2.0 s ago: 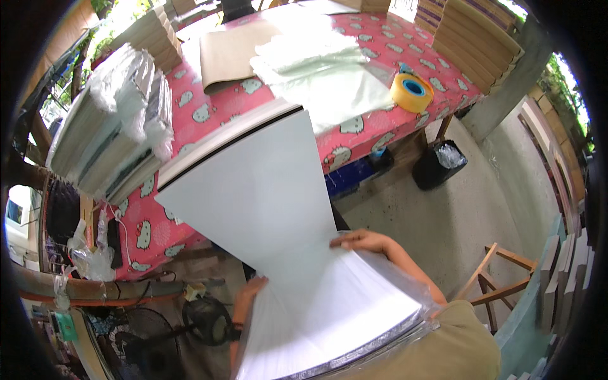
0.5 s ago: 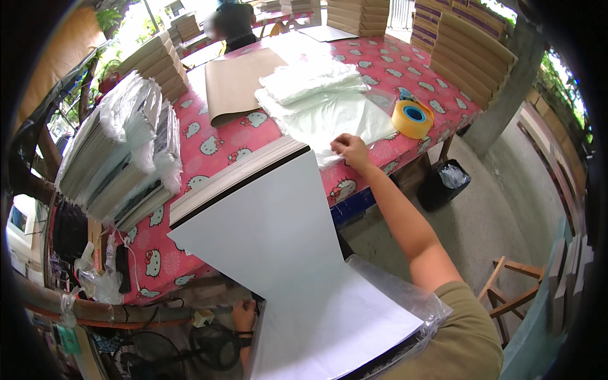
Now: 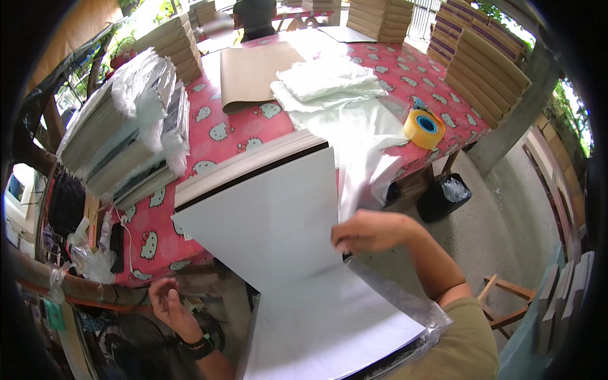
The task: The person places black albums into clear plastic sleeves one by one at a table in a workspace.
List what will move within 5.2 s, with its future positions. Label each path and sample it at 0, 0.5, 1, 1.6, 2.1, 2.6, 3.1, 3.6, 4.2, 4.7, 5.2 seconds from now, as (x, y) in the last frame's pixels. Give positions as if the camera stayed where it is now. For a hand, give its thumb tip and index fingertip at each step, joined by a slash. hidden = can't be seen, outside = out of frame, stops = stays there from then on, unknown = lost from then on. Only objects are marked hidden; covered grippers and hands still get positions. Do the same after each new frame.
clear plastic sleeve: (359, 161) (313, 268) (284, 262) (269, 299) (273, 288) (289, 295) (266, 250) (273, 229) (335, 335) stops
black and white album board: (271, 214) (271, 214) (271, 214) (271, 214) (271, 214) (271, 214) (279, 238) (279, 228) (327, 331) stops
left hand: (170, 293)/(166, 280) (297, 230)/(299, 226) (256, 218)/(268, 217) (293, 276)/(275, 253) (189, 269)/(213, 260) (201, 280)/(199, 257) (171, 235)/(172, 221) (228, 271)/(233, 271) (235, 289)/(228, 287) (272, 299)/(276, 290) (264, 294)/(263, 287)
right hand: (344, 250)/(344, 246) (314, 202)/(309, 192) (296, 220)/(302, 220) (267, 270)/(279, 271) (369, 282)/(366, 282) (382, 229)/(363, 195) (363, 170)/(360, 173) (353, 221)/(349, 218) (364, 242)/(354, 240) (354, 176)/(353, 174) (381, 121)/(379, 124)

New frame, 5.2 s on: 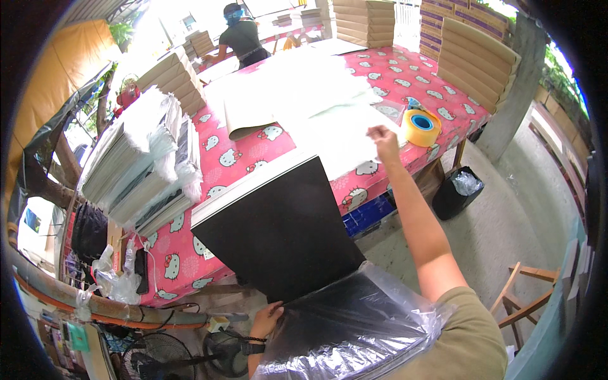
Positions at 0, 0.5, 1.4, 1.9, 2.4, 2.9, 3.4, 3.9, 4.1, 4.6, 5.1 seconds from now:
clear plastic sleeve: (347, 135) (336, 260) (279, 281) (269, 285) (233, 319) (231, 314) (199, 274) (217, 286) (245, 288) (338, 332) (324, 337)
black and white album board: (280, 228) (280, 228) (280, 228) (280, 228) (280, 228) (280, 228) (280, 228) (278, 274) (287, 275) (341, 327) (321, 336)
left hand: (282, 309)/(281, 303) (290, 277)/(292, 235) (268, 237)/(277, 237) (264, 269)/(255, 258) (172, 286)/(197, 267) (177, 301)/(180, 270) (205, 254)/(193, 230) (196, 286)/(187, 271) (220, 287)/(225, 281) (277, 305)/(279, 310) (275, 293)/(270, 297)
right hand: (369, 129)/(368, 132) (293, 253)/(294, 251) (290, 234)/(296, 235) (344, 187)/(339, 205) (373, 332)/(357, 336) (375, 288)/(348, 285) (331, 190)/(323, 155) (350, 199)/(347, 193) (346, 203)/(342, 205) (363, 262)/(364, 254) (348, 148)/(347, 141)

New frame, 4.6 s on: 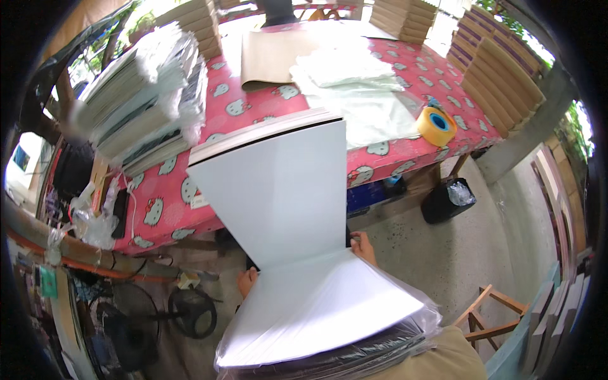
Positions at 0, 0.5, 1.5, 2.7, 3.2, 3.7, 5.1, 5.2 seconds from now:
clear plastic sleeve: (366, 116) (366, 116) (363, 96) (271, 214) (268, 215) (268, 211) (346, 215) (347, 209)
left hand: (256, 269)/(256, 275) (254, 256)/(248, 260) (223, 261)/(218, 261) (254, 194)/(250, 185) (271, 202)/(272, 191) (274, 199)/(274, 193) (281, 260)/(272, 239) (283, 273)/(280, 254)
right hand: (352, 242)/(353, 234) (365, 124)/(365, 117) (398, 99)/(401, 92) (294, 191)/(295, 185) (291, 193)/(296, 201) (289, 201)/(297, 203) (270, 235)/(260, 234) (276, 233)/(269, 233)

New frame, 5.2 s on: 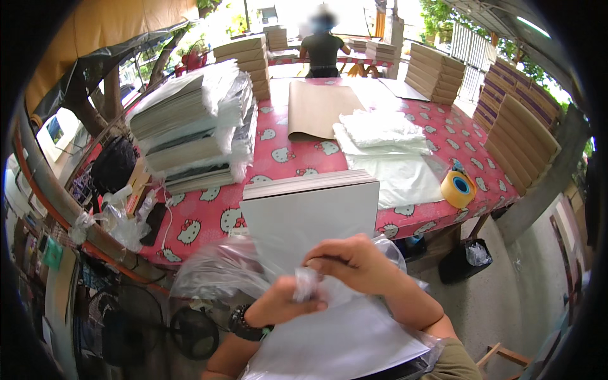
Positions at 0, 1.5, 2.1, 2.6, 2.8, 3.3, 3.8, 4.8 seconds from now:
clear plastic sleeve: (380, 256) (373, 260) (339, 230) (364, 241) (318, 257) (350, 344) stops
clear plastic sleeve: (220, 271) (252, 300) (254, 281) (255, 291) (246, 306) (239, 291) (274, 247) (307, 262)
black and white album board: (310, 218) (310, 218) (338, 248) (327, 250) (318, 260) (344, 342) stops
left hand: (315, 305)/(315, 289) (258, 295)/(268, 270) (236, 215)/(231, 196) (249, 274)/(254, 272) (267, 303)/(269, 303) (245, 286)/(237, 281) (269, 233)/(300, 212) (282, 245)/(297, 246)
right hand: (317, 270)/(311, 270) (418, 256)/(404, 242) (391, 208)/(390, 200) (390, 256)/(384, 252) (378, 285)/(376, 282) (386, 261)/(387, 253) (329, 304)/(327, 294) (346, 228)/(338, 231)

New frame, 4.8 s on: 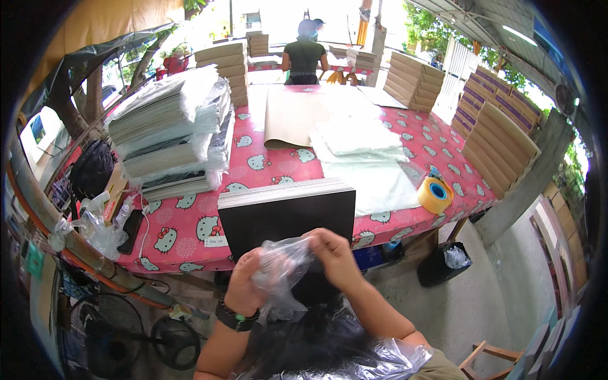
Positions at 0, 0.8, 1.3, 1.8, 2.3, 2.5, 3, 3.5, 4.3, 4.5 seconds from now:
clear plastic sleeve: (282, 271) (283, 298) (276, 283) (294, 232) (308, 262) (295, 257) (316, 359) (319, 367) (321, 356) (321, 356)
black and white album board: (290, 220) (290, 220) (290, 220) (290, 220) (305, 274) (298, 265) (317, 355) stops
left hand: (257, 254)/(272, 254) (197, 259)/(222, 253) (187, 271)/(197, 251) (218, 226)/(220, 204) (204, 248)/(214, 247) (221, 275)/(231, 272) (258, 313)/(256, 316) (275, 345)/(287, 331) (256, 322)/(247, 315) (256, 319)/(247, 313)
right hand: (321, 236)/(313, 239) (355, 300)/(342, 299) (361, 283)/(350, 278) (362, 217)/(361, 191) (373, 231)/(369, 232) (365, 256)/(358, 253) (349, 294)/(352, 290) (332, 342)/(313, 333) (361, 200)/(361, 204) (375, 196)/(373, 198)

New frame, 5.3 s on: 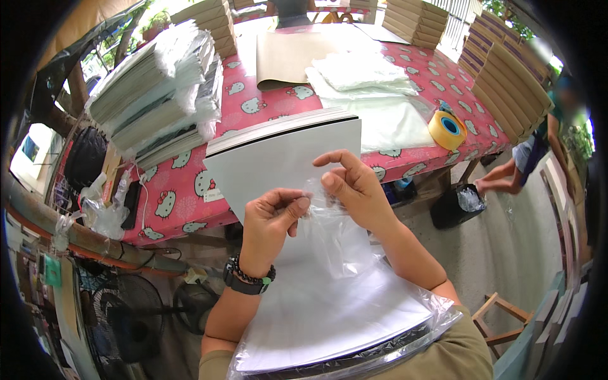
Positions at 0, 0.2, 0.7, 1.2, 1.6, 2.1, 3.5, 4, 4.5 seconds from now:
clear plastic sleeve: (334, 233) (333, 223) (350, 230) (341, 240) (367, 253) (317, 237) (306, 215) (324, 320) (338, 319)
black and white album board: (280, 169) (280, 169) (280, 169) (280, 169) (280, 169) (280, 169) (304, 220) (318, 315) (328, 318)
left hand: (309, 204)/(306, 196) (303, 196)/(304, 190) (242, 198)/(268, 196) (251, 205)/(244, 182) (297, 204)/(290, 174) (242, 187)/(229, 168) (206, 229)/(218, 220) (260, 265)/(256, 265) (275, 295)/(293, 286)
right hand: (319, 186)/(319, 179) (318, 198)/(320, 197) (324, 192)/(323, 194) (341, 184)/(332, 201) (316, 196)/(311, 198) (335, 217)/(326, 219) (375, 181)/(364, 179) (359, 234)/(357, 231) (349, 279)/(333, 265)

